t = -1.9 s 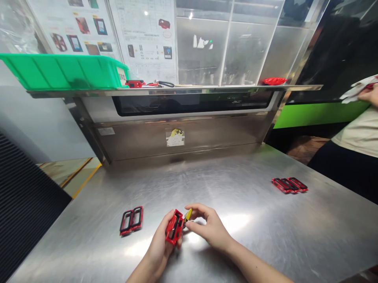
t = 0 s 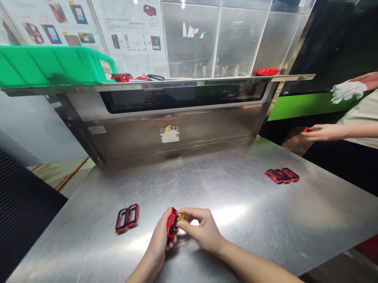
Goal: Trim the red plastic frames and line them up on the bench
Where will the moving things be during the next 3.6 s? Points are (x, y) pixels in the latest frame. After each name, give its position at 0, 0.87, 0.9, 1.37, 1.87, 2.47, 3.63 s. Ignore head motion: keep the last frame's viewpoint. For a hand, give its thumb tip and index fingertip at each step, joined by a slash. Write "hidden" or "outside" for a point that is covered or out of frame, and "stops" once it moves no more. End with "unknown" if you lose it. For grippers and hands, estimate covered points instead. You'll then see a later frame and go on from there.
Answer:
red and black plastic frame: (172, 224) (169, 224) (170, 224) (172, 232) (182, 239) (176, 232) (175, 227)
yellow-handled cutters: (181, 218) (188, 212) (189, 212) (186, 211) stops
left hand: (172, 205)/(177, 225) (170, 208)/(178, 225) (170, 208)/(178, 225) (174, 214)/(180, 236) (181, 214)/(189, 236) (177, 212)/(187, 233) (176, 208)/(180, 229)
right hand: (178, 223)/(174, 216) (190, 214)/(182, 203) (191, 214)/(181, 203) (183, 214)/(172, 222) (181, 213)/(184, 229) (181, 212)/(180, 229) (182, 210)/(175, 212)

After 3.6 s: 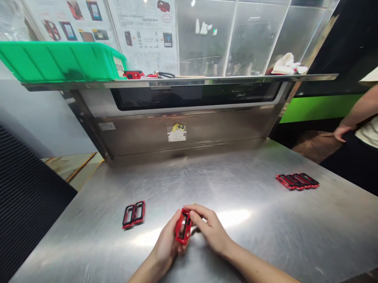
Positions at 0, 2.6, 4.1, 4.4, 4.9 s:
red and black plastic frame: (183, 227) (144, 209) stops
red and black plastic frame: hidden hidden (176, 215) (177, 221) (179, 241)
bunch of red and black plastic frames: (297, 182) (268, 184) (249, 196) stops
left hand: (183, 208)/(187, 230) (165, 205)/(165, 212) (169, 207)/(174, 226) (171, 209)/(179, 228) unknown
right hand: (190, 211)/(182, 212) (267, 172)/(268, 171) (178, 218)/(183, 226) (178, 225)/(183, 236) (183, 268)/(181, 251)

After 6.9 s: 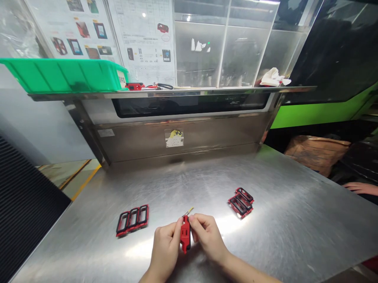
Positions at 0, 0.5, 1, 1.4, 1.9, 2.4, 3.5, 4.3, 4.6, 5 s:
red and black plastic frame: (185, 234) (183, 230) (186, 228) (186, 229) (183, 227) (182, 221) (182, 223) stops
left hand: (184, 219)/(184, 248) (180, 225)/(182, 232) unknown
right hand: (189, 216)/(193, 238) (186, 232)/(190, 237) (186, 231)/(192, 235) (189, 231)/(192, 235) (188, 230)/(187, 237) (185, 220)/(185, 233) (188, 210)/(184, 223) (185, 212)/(182, 231) (185, 212)/(183, 233) (185, 212)/(186, 232)

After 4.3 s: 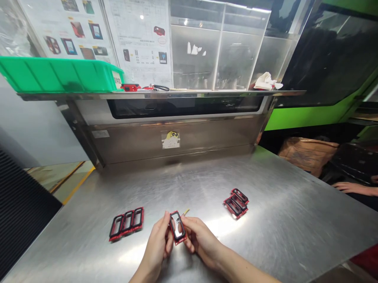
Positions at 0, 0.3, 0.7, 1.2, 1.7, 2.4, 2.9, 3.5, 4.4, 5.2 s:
red and black plastic frame: (177, 227) (177, 228) (177, 227) (178, 228) (173, 232) (173, 232) (167, 226) (165, 224) (170, 230) (169, 228)
yellow-handled cutters: (185, 213) (185, 213) (185, 213) (185, 213) (185, 213) (183, 226) (179, 221) (185, 210) (176, 235) (179, 227)
left hand: (171, 211)/(175, 235) (172, 212)/(175, 236) (174, 212)/(180, 230) (177, 213)/(186, 229) (171, 214)/(179, 234) (174, 211)/(179, 230) (168, 210)/(173, 223) (163, 209)/(171, 220) (170, 212)/(171, 240) (168, 211)/(172, 235)
right hand: (181, 214)/(178, 234) (180, 214)/(178, 236) (181, 214)/(181, 234) (180, 218)/(184, 237) (183, 215)/(183, 232) (184, 232)/(180, 229) (179, 234)/(174, 220) (185, 216)/(183, 206) (180, 243)/(168, 232) (178, 231)/(174, 230)

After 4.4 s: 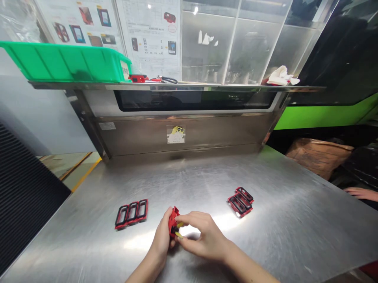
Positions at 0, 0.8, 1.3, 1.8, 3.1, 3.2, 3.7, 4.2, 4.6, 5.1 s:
red and black plastic frame: (174, 222) (173, 221) (172, 221) (181, 229) (173, 227) (173, 227) (174, 227) (111, 197) (111, 219) (108, 224)
yellow-handled cutters: (180, 228) (183, 220) (187, 212) hidden hidden hidden hidden (181, 217) stops
left hand: (174, 205)/(174, 232) (172, 204)/(176, 227) (169, 203)/(177, 220) (184, 212)/(185, 232) (177, 209)/(183, 233) (178, 210)/(183, 234) (177, 209)/(182, 236) (118, 193)/(114, 204) (112, 203)/(102, 216) (108, 208)/(113, 216)
right hand: (183, 236)/(172, 225) (182, 224)/(178, 223) (190, 219)/(184, 205) (182, 220)/(174, 221) (183, 213)/(175, 217) (183, 213)/(174, 216) (183, 215)/(174, 216) (186, 211)/(182, 219) (185, 213)/(182, 221) (191, 203)/(188, 209)

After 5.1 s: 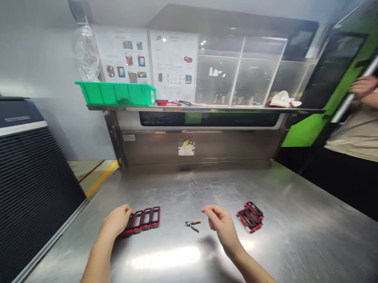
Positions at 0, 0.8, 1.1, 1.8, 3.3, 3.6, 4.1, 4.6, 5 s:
red and black plastic frame: (247, 220) (239, 216) (193, 215) (182, 222) (184, 225) (185, 225) (187, 218) (187, 218) (184, 222)
left hand: (129, 210)/(132, 217) (159, 196)/(159, 202) (187, 210)/(187, 212) (175, 205)/(182, 223) (180, 209)/(184, 226) (181, 208)/(184, 225) (182, 203)/(186, 215) (182, 204)/(186, 215) (182, 203)/(189, 217)
right hand: (205, 208)/(201, 215) (239, 219)/(240, 224) (194, 222)/(197, 227) (205, 206)/(216, 224) (197, 213)/(199, 222) (201, 211)/(208, 230) (199, 212)/(202, 222) (204, 208)/(207, 227) (201, 210)/(205, 224)

